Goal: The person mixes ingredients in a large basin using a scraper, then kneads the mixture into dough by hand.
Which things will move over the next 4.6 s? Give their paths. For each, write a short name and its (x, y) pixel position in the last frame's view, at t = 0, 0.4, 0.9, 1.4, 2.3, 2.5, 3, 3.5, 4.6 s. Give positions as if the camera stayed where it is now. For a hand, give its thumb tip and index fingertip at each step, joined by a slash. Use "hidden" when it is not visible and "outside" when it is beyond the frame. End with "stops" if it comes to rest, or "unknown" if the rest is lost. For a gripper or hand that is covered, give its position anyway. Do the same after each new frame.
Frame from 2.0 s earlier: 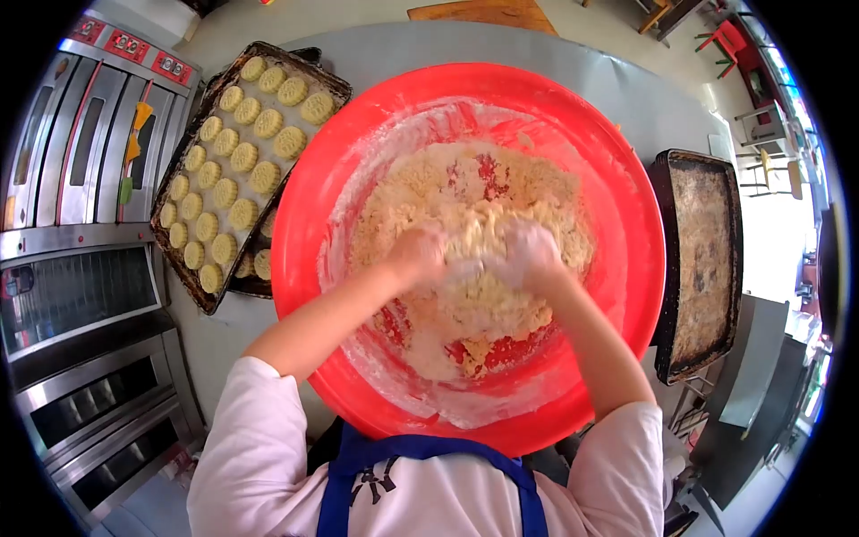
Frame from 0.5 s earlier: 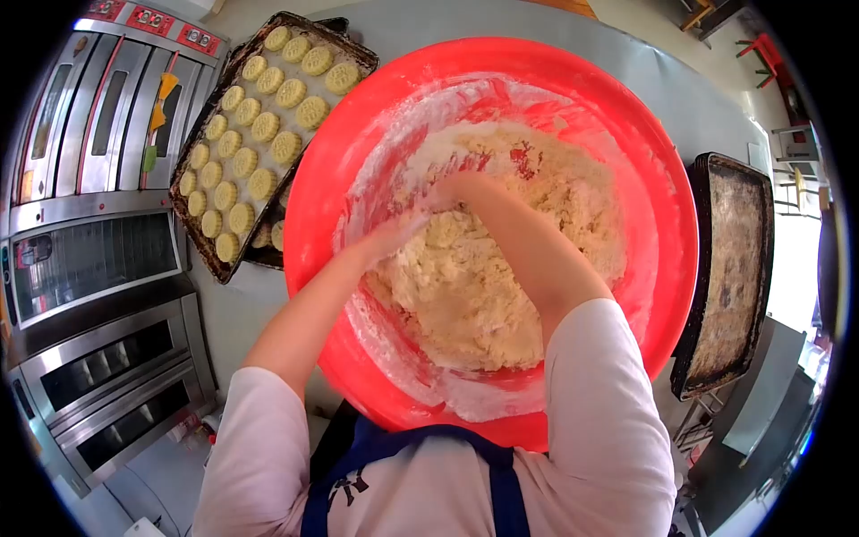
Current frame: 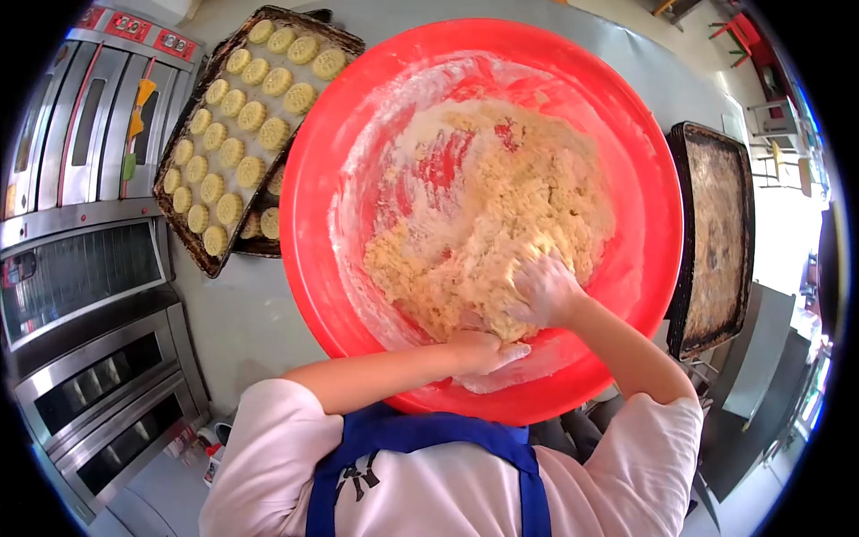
crumbly pale yellow dough: (494, 235) (505, 236) (516, 248) (530, 239) (486, 253) (486, 244) (493, 246) (490, 242) (476, 273)
left hand: (525, 346)/(497, 350) (538, 353)/(519, 327) (555, 155)/(551, 151) (594, 133)/(572, 148) (456, 306)/(458, 276) (456, 302)/(461, 263) (462, 158)/(457, 158) (480, 155)/(471, 169) (425, 329)/(424, 297)
right hand: (508, 311)/(521, 287) (542, 314)/(550, 305) (626, 247)/(607, 239) (618, 179)/(589, 176) (493, 323)/(499, 321) (486, 305)/(493, 296) (585, 196)/(582, 188) (521, 173)/(502, 183) (512, 326)/(513, 297)

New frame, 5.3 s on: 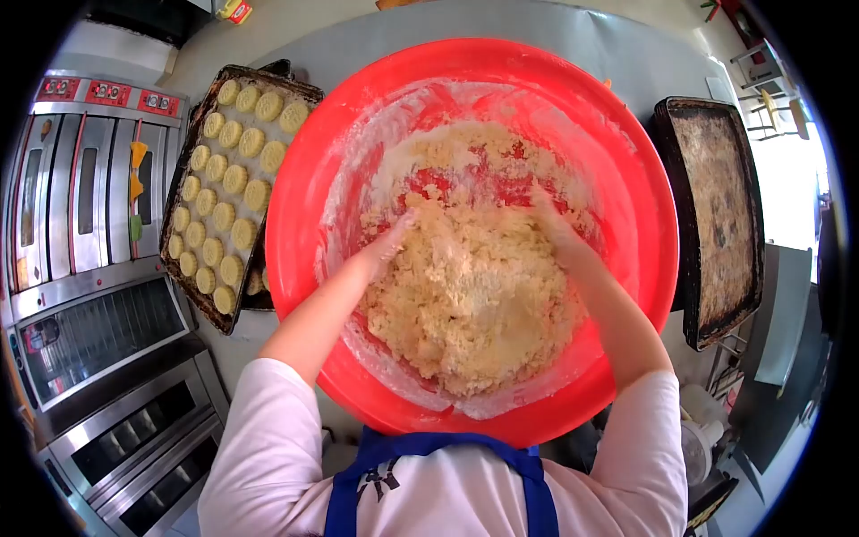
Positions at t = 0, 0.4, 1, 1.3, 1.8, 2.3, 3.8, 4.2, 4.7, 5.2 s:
crumbly pale yellow dough: (470, 289) (462, 320) (474, 304) (468, 309) (469, 301) (465, 324) (450, 304) (458, 296) (450, 310) (443, 294)
left hand: (418, 207)/(435, 221) (454, 326)/(441, 278) (472, 370)/(475, 339) (465, 373)/(459, 343) (420, 212)/(420, 220) (456, 357)/(457, 308) (443, 302)/(416, 257) (445, 299)/(414, 260) (445, 298)/(425, 246) (422, 289)/(400, 275)
right hand: (533, 191)/(508, 213) (474, 303)/(483, 274) (523, 356)/(526, 355) (516, 348)/(522, 338) (520, 228)/(521, 207) (473, 327)/(493, 295) (343, 196)/(351, 187) (499, 116)/(499, 115) (359, 245)/(362, 225) (465, 129)/(454, 129)

